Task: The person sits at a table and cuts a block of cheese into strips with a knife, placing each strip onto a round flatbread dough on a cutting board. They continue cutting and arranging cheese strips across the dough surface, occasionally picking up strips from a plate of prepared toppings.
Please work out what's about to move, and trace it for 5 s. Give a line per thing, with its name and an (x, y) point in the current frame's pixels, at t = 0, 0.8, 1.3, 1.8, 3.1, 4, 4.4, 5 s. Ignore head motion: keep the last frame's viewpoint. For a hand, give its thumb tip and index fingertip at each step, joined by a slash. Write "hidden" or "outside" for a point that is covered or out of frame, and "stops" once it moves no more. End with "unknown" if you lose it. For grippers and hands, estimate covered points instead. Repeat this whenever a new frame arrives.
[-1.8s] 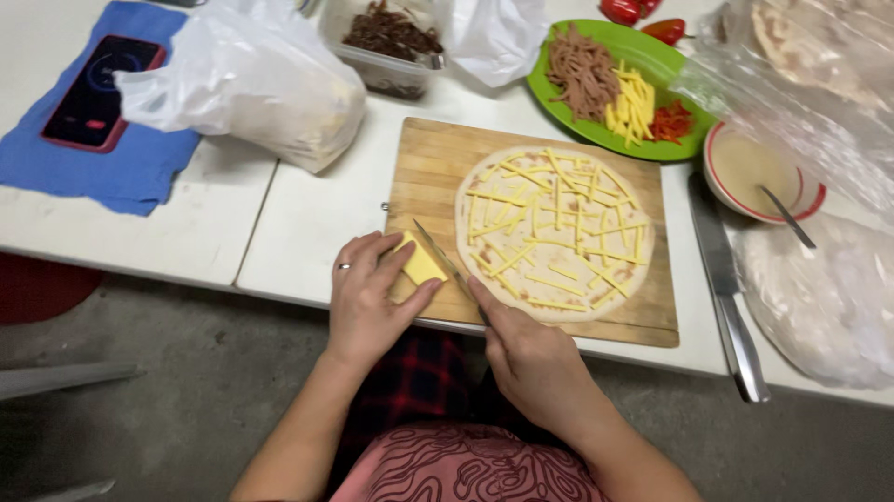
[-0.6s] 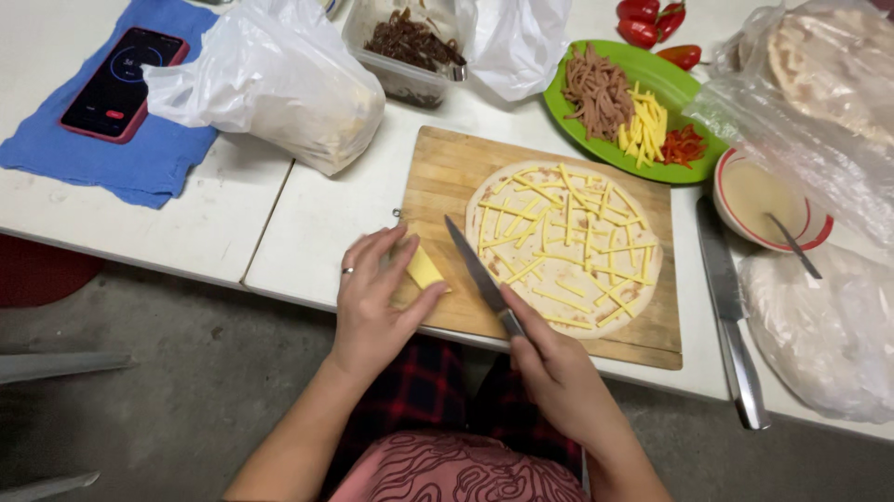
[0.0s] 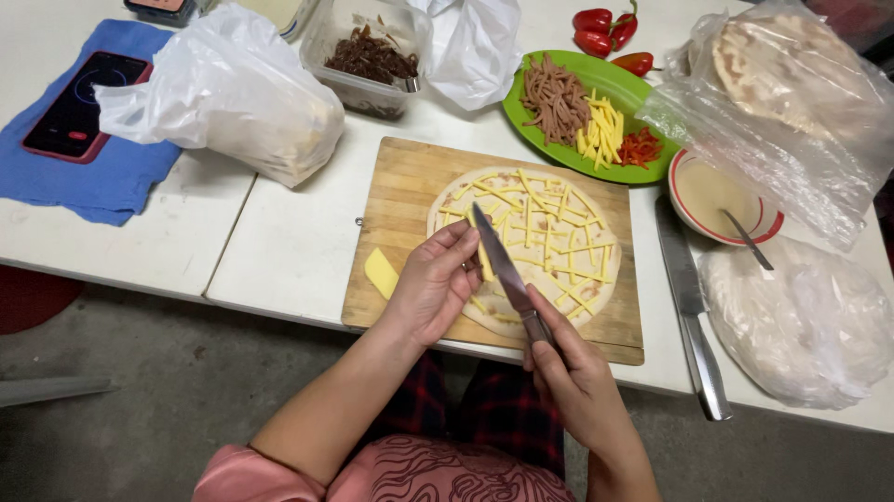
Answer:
small steel knife with textured handle: (515, 290) (506, 273) (518, 271) (554, 275) (564, 272) (542, 271) (540, 268) (597, 277)
thin yellow cheese strip: (482, 254) (490, 242) (502, 233) (510, 210) (514, 226) (527, 231) (528, 231) hidden
thin yellow cheese strip: hidden hidden (482, 235) (493, 211) hidden hidden hidden hidden
left hand: (471, 233)/(480, 226) (483, 233)/(494, 213) (476, 224)/(488, 206) (503, 194)/(511, 188) (503, 205)/(526, 194) (519, 220)/(534, 199) (518, 220)/(533, 199) (521, 247)/(516, 239)
right hand: (535, 347)/(532, 291) (522, 335)/(519, 283) (528, 330)/(529, 276) (574, 321)/(567, 262) (564, 328)/(582, 275) (549, 328)/(554, 276) (542, 322)/(544, 268) (594, 323)/(612, 274)

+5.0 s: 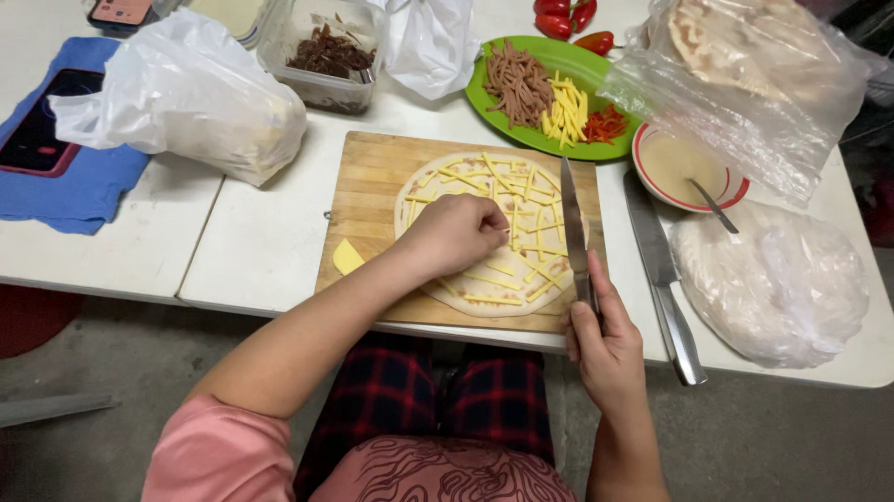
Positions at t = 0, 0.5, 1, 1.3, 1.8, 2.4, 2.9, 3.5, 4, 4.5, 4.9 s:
small steel knife with textured handle: (578, 261) (570, 262) (517, 276) (524, 262) (605, 253) (610, 256) (601, 258) (605, 257) (589, 253) (584, 252) (577, 254)
yellow cheese block: (348, 258) (348, 258) (348, 258) (348, 258) (348, 258) (348, 258) (348, 258) (345, 260) (344, 262) (330, 216) (332, 231)
left hand: (502, 237)/(496, 230) (490, 235)/(483, 219) (488, 217)/(505, 205) (487, 199)/(500, 191) (478, 227)/(478, 217) (469, 242)/(478, 229) (459, 289)/(479, 263) (400, 249)/(382, 241) (377, 281)/(341, 218) (298, 205)/(353, 198) (346, 237)/(361, 216)
right hand: (578, 307)/(593, 257) (572, 311)/(584, 261) (537, 318)/(526, 260) (544, 303)/(533, 248) (616, 290)/(610, 236) (619, 300)/(619, 244) (610, 302)/(611, 249) (613, 300)/(615, 246) (600, 295)/(597, 242) (597, 292)/(591, 239) (585, 295)/(585, 241)

